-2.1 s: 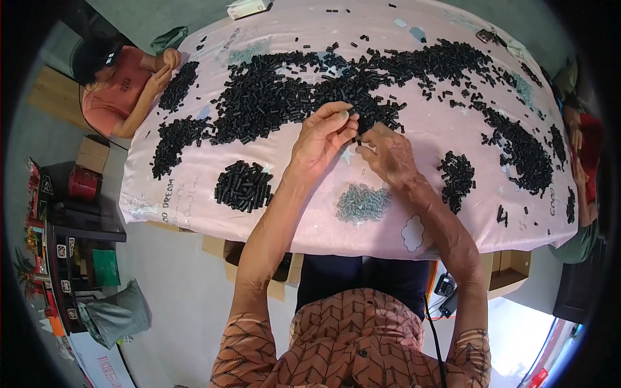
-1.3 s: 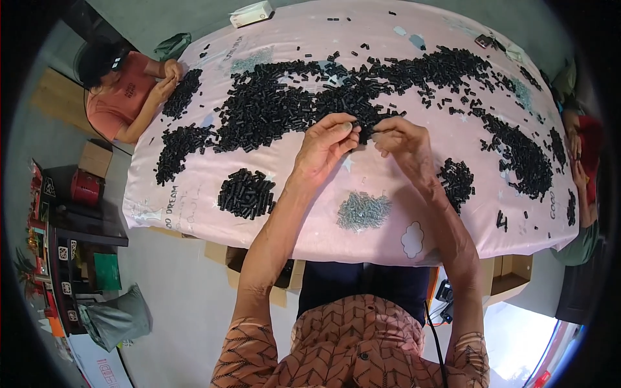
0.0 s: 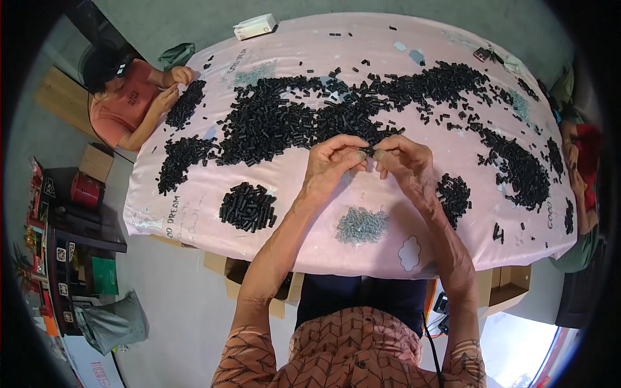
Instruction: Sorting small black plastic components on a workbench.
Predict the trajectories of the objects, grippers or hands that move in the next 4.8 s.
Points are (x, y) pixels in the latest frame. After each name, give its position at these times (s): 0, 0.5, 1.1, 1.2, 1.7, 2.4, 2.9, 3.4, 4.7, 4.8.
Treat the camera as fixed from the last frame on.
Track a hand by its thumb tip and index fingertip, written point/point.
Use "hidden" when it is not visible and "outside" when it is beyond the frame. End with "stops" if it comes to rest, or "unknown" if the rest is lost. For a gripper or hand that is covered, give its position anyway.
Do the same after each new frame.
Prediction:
small black plastic housing: (367, 151) (367, 153) (364, 150) (363, 150) (363, 159) (364, 172) stops
small black plastic insert: (374, 152) (374, 154) (369, 153) (368, 154) (365, 164) hidden hidden hidden hidden hidden
left hand: (362, 156)/(366, 144) (364, 157)/(369, 148) (359, 156)/(365, 143) (357, 156)/(363, 142) (359, 166)/(367, 150) (357, 178)/(364, 149) (358, 177)/(365, 152) (355, 166)/(364, 149) (356, 171)/(365, 149) (356, 173)/(365, 149)
right hand: (381, 156)/(376, 150) (383, 159)/(380, 156) (376, 161)/(374, 157) (377, 161)/(374, 157) (368, 174)/(375, 166) (355, 192)/(365, 157) (356, 189)/(366, 162) stops

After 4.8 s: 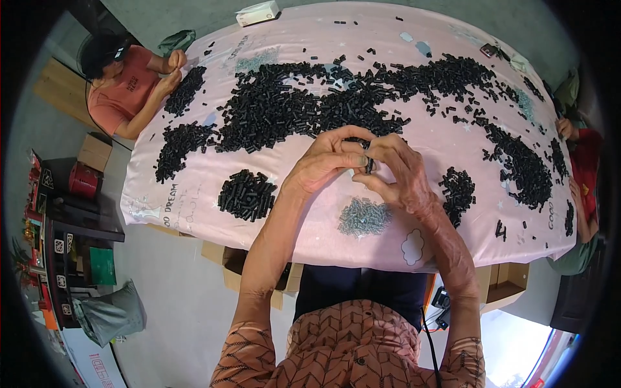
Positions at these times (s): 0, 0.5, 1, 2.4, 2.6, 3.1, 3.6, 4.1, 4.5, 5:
small black plastic housing: (369, 165) (364, 151) (367, 150) hidden hidden hidden hidden hidden hidden hidden
small black plastic housing: hidden hidden hidden hidden hidden (352, 138) (373, 150) (348, 131) (361, 137) (365, 139)
left hand: (361, 162)/(371, 138) (356, 153)/(367, 136) (360, 150)/(363, 141) (359, 154)/(359, 151) (361, 153)/(363, 149) (350, 141)/(353, 139) (372, 153)/(373, 152) (346, 132)/(349, 123) (354, 138)/(359, 129) (358, 137)/(368, 133)
right hand: (360, 179)/(371, 153) (364, 174)/(374, 146) (367, 172)/(377, 146) (404, 132)/(403, 129) (400, 137)/(397, 136) (398, 154)/(396, 150) (379, 160)/(377, 152) (370, 186)/(370, 182) (378, 154)/(380, 151) (380, 150)/(377, 146)

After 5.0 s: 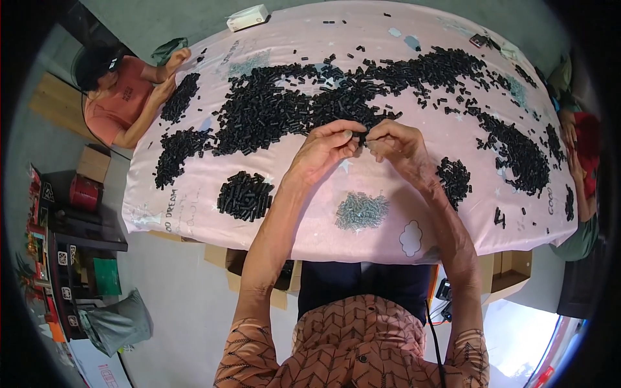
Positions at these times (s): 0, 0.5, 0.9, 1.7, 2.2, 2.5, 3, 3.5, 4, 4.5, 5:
small black plastic housing: (357, 135) (365, 142) (363, 138) (367, 139) (357, 130) (345, 122) (348, 124) (350, 127) (355, 128) stops
left hand: (350, 133)/(360, 129) (358, 145)/(361, 140) (357, 140)/(364, 131) (358, 139)/(362, 136) (348, 130)/(354, 126) (336, 124)/(340, 114) unknown
right hand: (373, 145)/(370, 141) (376, 141)/(373, 138) (380, 137)/(377, 134) (377, 140)/(374, 136) (387, 130)/(381, 124) (388, 131)/(384, 127) (367, 148)/(372, 143) (369, 150)/(370, 144) (370, 144)/(369, 137) stops

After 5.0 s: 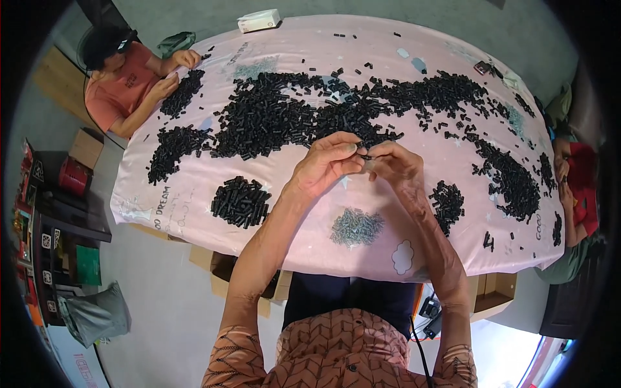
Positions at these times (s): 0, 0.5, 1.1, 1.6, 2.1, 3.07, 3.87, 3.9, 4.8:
small black plastic housing: (360, 146) (360, 149) (369, 154) (371, 152) (372, 155) (363, 158) (362, 168) (361, 171) (362, 174)
left hand: (348, 145)/(355, 139) (349, 146)/(356, 141) (358, 152)/(367, 149) (361, 152)/(368, 146) (366, 160)/(370, 150) (357, 161)/(365, 146) (356, 173)/(364, 147) stops
right hand: (370, 165)/(369, 154) (374, 165)/(373, 154) (383, 161)/(382, 151) (383, 161)/(381, 153) (383, 163)/(383, 156) (366, 174)/(373, 167) (351, 190)/(365, 153) (351, 191)/(365, 154) (350, 191)/(365, 163)

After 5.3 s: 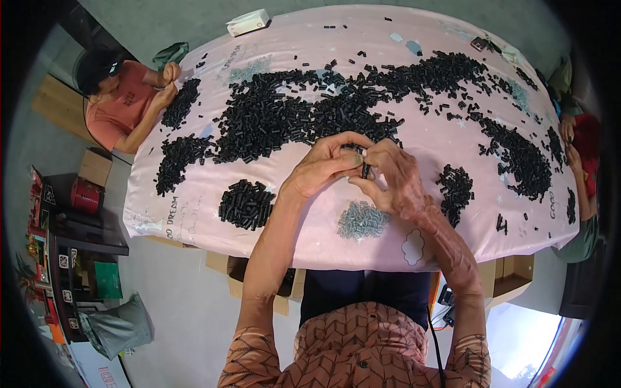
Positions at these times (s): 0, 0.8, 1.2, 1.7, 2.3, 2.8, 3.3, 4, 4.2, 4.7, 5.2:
small black plastic housing: (366, 170) (364, 159) (253, 176) hidden hidden hidden hidden hidden hidden hidden hidden
small black plastic housing: hidden hidden hidden hidden hidden (330, 148) (341, 138) (348, 136) (352, 142) (362, 148) (346, 137)
left hand: (362, 157)/(371, 145) (362, 160)/(368, 145) (260, 180)/(261, 173) (256, 185)/(260, 176) (310, 149)/(317, 142) (331, 155)/(332, 148) (335, 140)/(339, 134) (337, 136)/(342, 132) (343, 140)/(348, 138) (358, 150)/(362, 146) (343, 140)/(346, 133)
right hand: (355, 183)/(370, 161) (354, 184)/(366, 156) (364, 157)/(375, 134) (391, 133)/(396, 128) (403, 127)/(401, 126) (396, 131)/(395, 132) (410, 128)/(408, 130) (388, 152)/(383, 150) (375, 155)/(370, 150) (372, 152)/(371, 152) (366, 187)/(363, 180)

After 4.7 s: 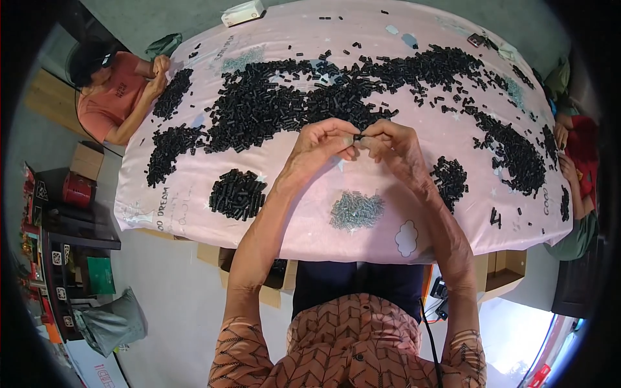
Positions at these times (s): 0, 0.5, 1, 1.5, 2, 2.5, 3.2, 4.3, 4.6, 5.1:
small black plastic housing: (355, 138) (340, 126) (332, 125) (332, 122) (331, 124) (331, 122) (337, 120) (344, 133) (353, 135) (359, 138)
left hand: (352, 139)/(356, 135) (337, 129)/(339, 122) (332, 124)/(334, 118) (329, 122)/(331, 117) (328, 123)/(331, 118) (328, 123)/(330, 118) (330, 121)/(332, 117) (342, 134)/(346, 127) (346, 134)/(350, 129) (348, 137)/(352, 134)
right hand: (365, 142)/(365, 141) (360, 177)/(356, 170) (360, 218)/(352, 201) (331, 235)/(325, 208) (337, 215)/(333, 199) (366, 189)/(369, 160) (355, 228)/(356, 224) (371, 131)/(369, 127) (367, 135)/(366, 131) (366, 143)/(363, 135)

